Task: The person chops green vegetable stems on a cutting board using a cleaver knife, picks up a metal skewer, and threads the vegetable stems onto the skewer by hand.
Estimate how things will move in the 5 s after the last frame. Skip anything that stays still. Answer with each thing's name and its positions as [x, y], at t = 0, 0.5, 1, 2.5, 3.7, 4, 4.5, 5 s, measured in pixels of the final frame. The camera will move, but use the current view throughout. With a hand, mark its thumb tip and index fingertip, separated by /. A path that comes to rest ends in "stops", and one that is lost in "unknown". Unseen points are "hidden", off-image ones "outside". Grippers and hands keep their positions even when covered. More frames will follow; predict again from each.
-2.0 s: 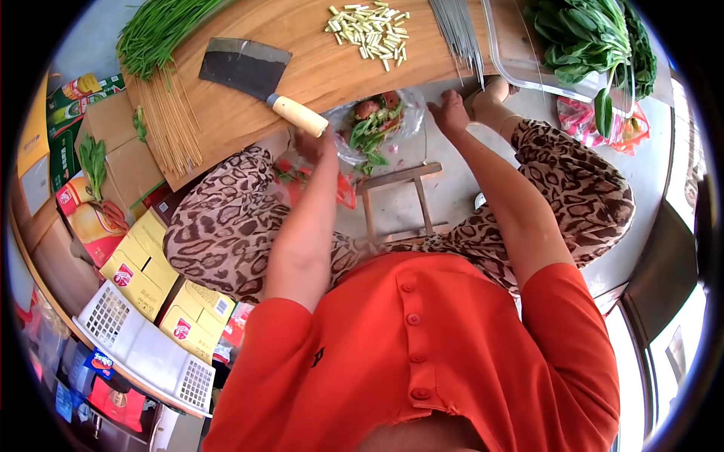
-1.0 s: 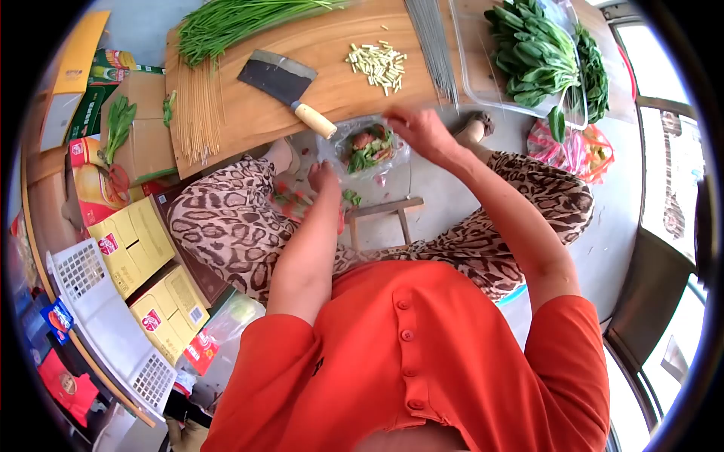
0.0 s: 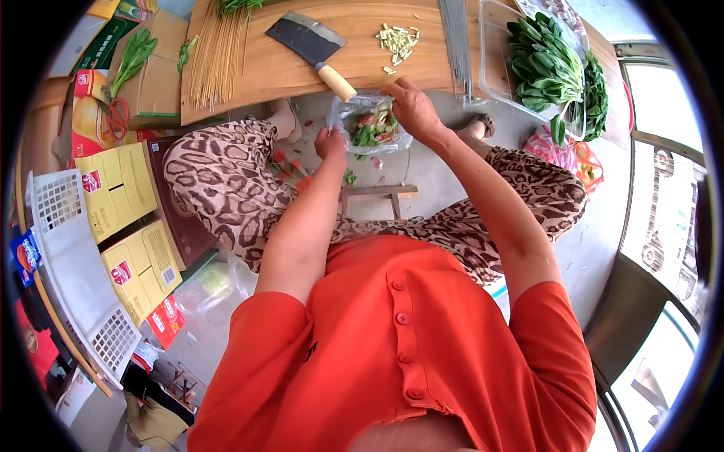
cleaver with wooden handle: [311, 47] [311, 47] [311, 47] [311, 47] [311, 45] [308, 52] [291, 49] [139, 43]
left hand: [336, 126]/[339, 134] [337, 126]/[339, 131] [339, 126]/[341, 131] [338, 125]/[341, 128] [324, 127]/[314, 126] [329, 105]/[340, 106] [320, 79]/[328, 79] [147, 91]/[143, 89]
right hand: [402, 97]/[388, 89] [417, 17]/[416, 13] [410, 38]/[406, 36] [362, 71]/[361, 66] [332, 94]/[341, 76] [334, 93]/[335, 88] [336, 96]/[328, 93] [414, 101]/[402, 95]

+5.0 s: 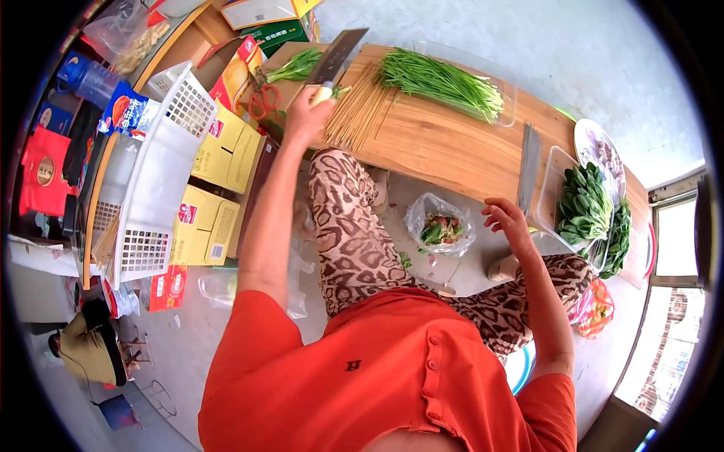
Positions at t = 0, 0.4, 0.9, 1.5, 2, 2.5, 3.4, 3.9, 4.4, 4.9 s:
cleaver with wooden handle: [335, 63] [336, 115] [343, 109] [359, 93] [344, 109] stops
clear plastic tray of garlic chives: [446, 84] [446, 84] [446, 84] [446, 84] [451, 88] [449, 102] [448, 146] stops
left hand: [335, 102]/[327, 98] [333, 143]/[322, 136] [339, 136]/[332, 129] [373, 108]/[374, 99] [457, 123]/[463, 105] [457, 135]/[465, 122] [451, 197]/[460, 180] [459, 182]/[466, 176] [474, 179]/[486, 178] [493, 163]/[497, 153]
right hand: [493, 207]/[485, 202] [484, 216]/[477, 215] [488, 220]/[483, 219] [497, 223]/[494, 220] [495, 232]/[494, 229] [497, 237]/[496, 233] [551, 204]/[554, 204] [551, 201]/[550, 198] [543, 216]/[536, 215] [537, 214]/[531, 215]

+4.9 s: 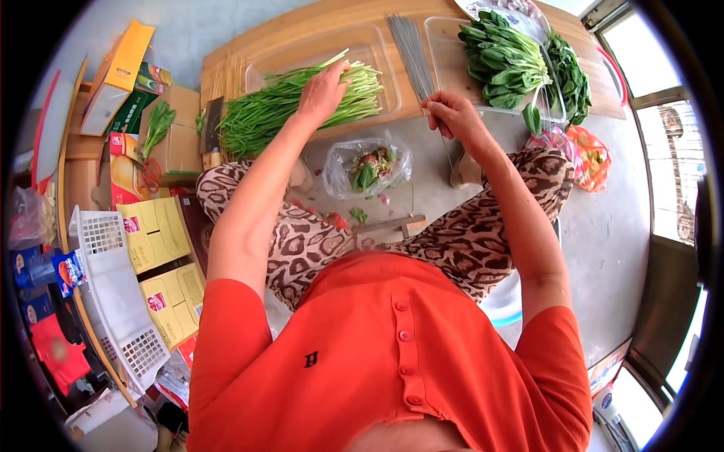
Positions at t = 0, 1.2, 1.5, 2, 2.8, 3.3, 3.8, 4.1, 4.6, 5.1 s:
thin metal skewer: [439, 130] hidden hidden [350, 191] [341, 161] [350, 161] [349, 161] [350, 161] [354, 163] [353, 167]
small bunch of garlic chives: [328, 81] [255, 109] [308, 129] [295, 166] [297, 177] [302, 177] [302, 183] stops
left hand: [351, 82]/[349, 70] [240, 38]/[260, 32] [270, 59]/[296, 49] [267, 116]/[289, 108] [284, 123]/[298, 114] [291, 125]/[307, 117] [300, 133]/[317, 126] [300, 135]/[314, 129] stops
right hand: [429, 104]/[424, 108] [410, 147]/[398, 146] [392, 199]/[381, 194] [356, 206]/[351, 207] [354, 181]/[340, 168] [361, 181]/[348, 168] [357, 174]/[345, 158] [359, 175]/[345, 157] [363, 173]/[344, 155] [362, 177]/[346, 161]

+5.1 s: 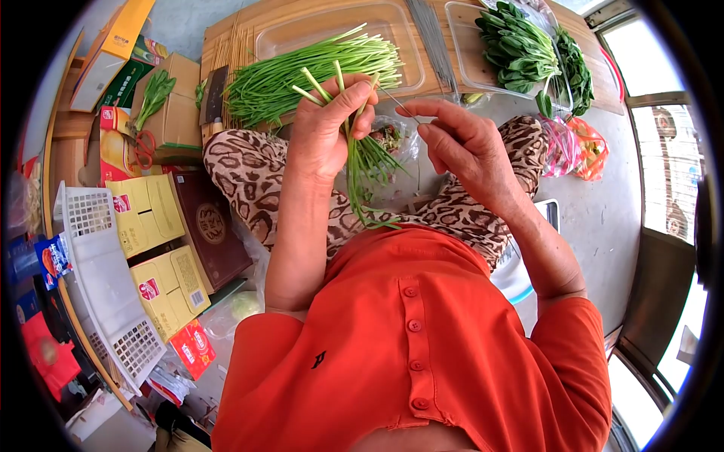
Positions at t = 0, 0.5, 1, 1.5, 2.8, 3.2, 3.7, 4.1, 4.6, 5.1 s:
thin metal skewer: [415, 120] [414, 122] [413, 123] [413, 114] [397, 108] [413, 115] stops
small bunch of garlic chives: [353, 137] [350, 139] [351, 140] [364, 146] [369, 134] [362, 134] [357, 134] stops
left hand: [361, 87]/[369, 82] [363, 90]/[371, 87] [363, 93]/[373, 92] [383, 96]/[391, 93] [373, 90]/[383, 82] [374, 88]/[378, 80] [365, 86]/[371, 83] stops

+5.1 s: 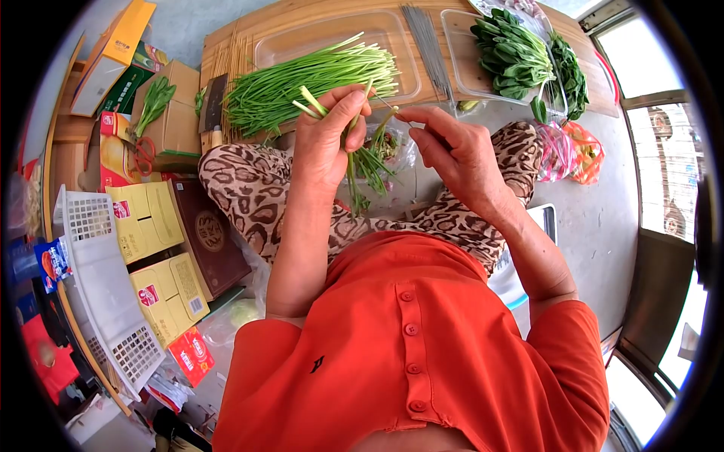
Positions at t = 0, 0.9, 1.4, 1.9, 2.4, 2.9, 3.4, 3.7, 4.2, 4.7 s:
thin metal skewer: [409, 123] [413, 133] [414, 138] [414, 125] [415, 125] [426, 108] [420, 94] [417, 92] [418, 109] [412, 124]
small bunch of garlic chives: [352, 142] [349, 151] [349, 155] [362, 144] [368, 143] [392, 118] [386, 130] [380, 133] [357, 144] [358, 142]
left hand: [357, 94]/[366, 90] [364, 107]/[369, 101] [369, 112]/[373, 109] [367, 93]/[378, 94] [386, 104]/[387, 97] [396, 109]/[389, 98] [403, 109]/[406, 113] [395, 106]/[403, 109] [368, 95]/[367, 90] [356, 86]/[363, 85]
right hand: [417, 137]/[408, 117] [421, 146]/[410, 129] [419, 146]/[404, 139] [420, 125]/[407, 128] [419, 137]/[410, 124] [417, 112]/[412, 103] [413, 99]/[413, 103] [412, 98]/[412, 100] [423, 115]/[413, 115] [419, 132]/[406, 124]

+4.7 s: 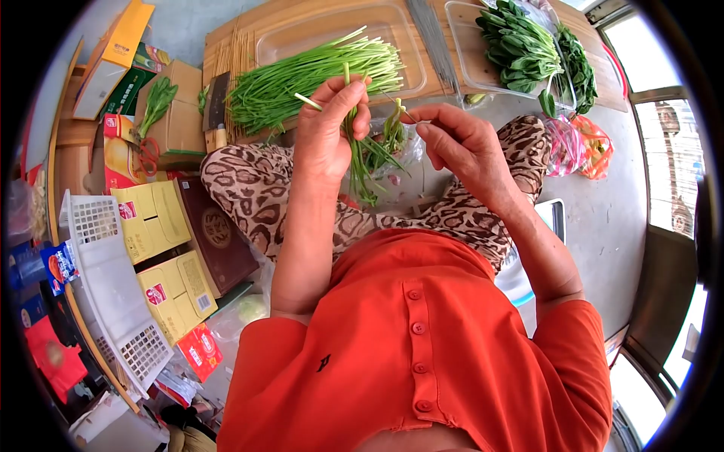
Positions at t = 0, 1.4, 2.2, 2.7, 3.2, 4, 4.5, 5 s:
small bunch of garlic chives: [360, 140] [364, 143] [360, 148] [359, 149] [362, 131] [371, 130] stops
left hand: [356, 83]/[364, 81] [364, 92]/[375, 89] [367, 98]/[377, 96] [370, 103]/[379, 103] [350, 83]/[363, 78] [357, 81]/[369, 78] [361, 83]/[373, 79] [363, 86]/[372, 81]
right hand: [422, 129]/[409, 121] [419, 130]/[407, 123] [418, 134]/[404, 128] [414, 132]/[400, 133] [424, 121]/[410, 120] stops

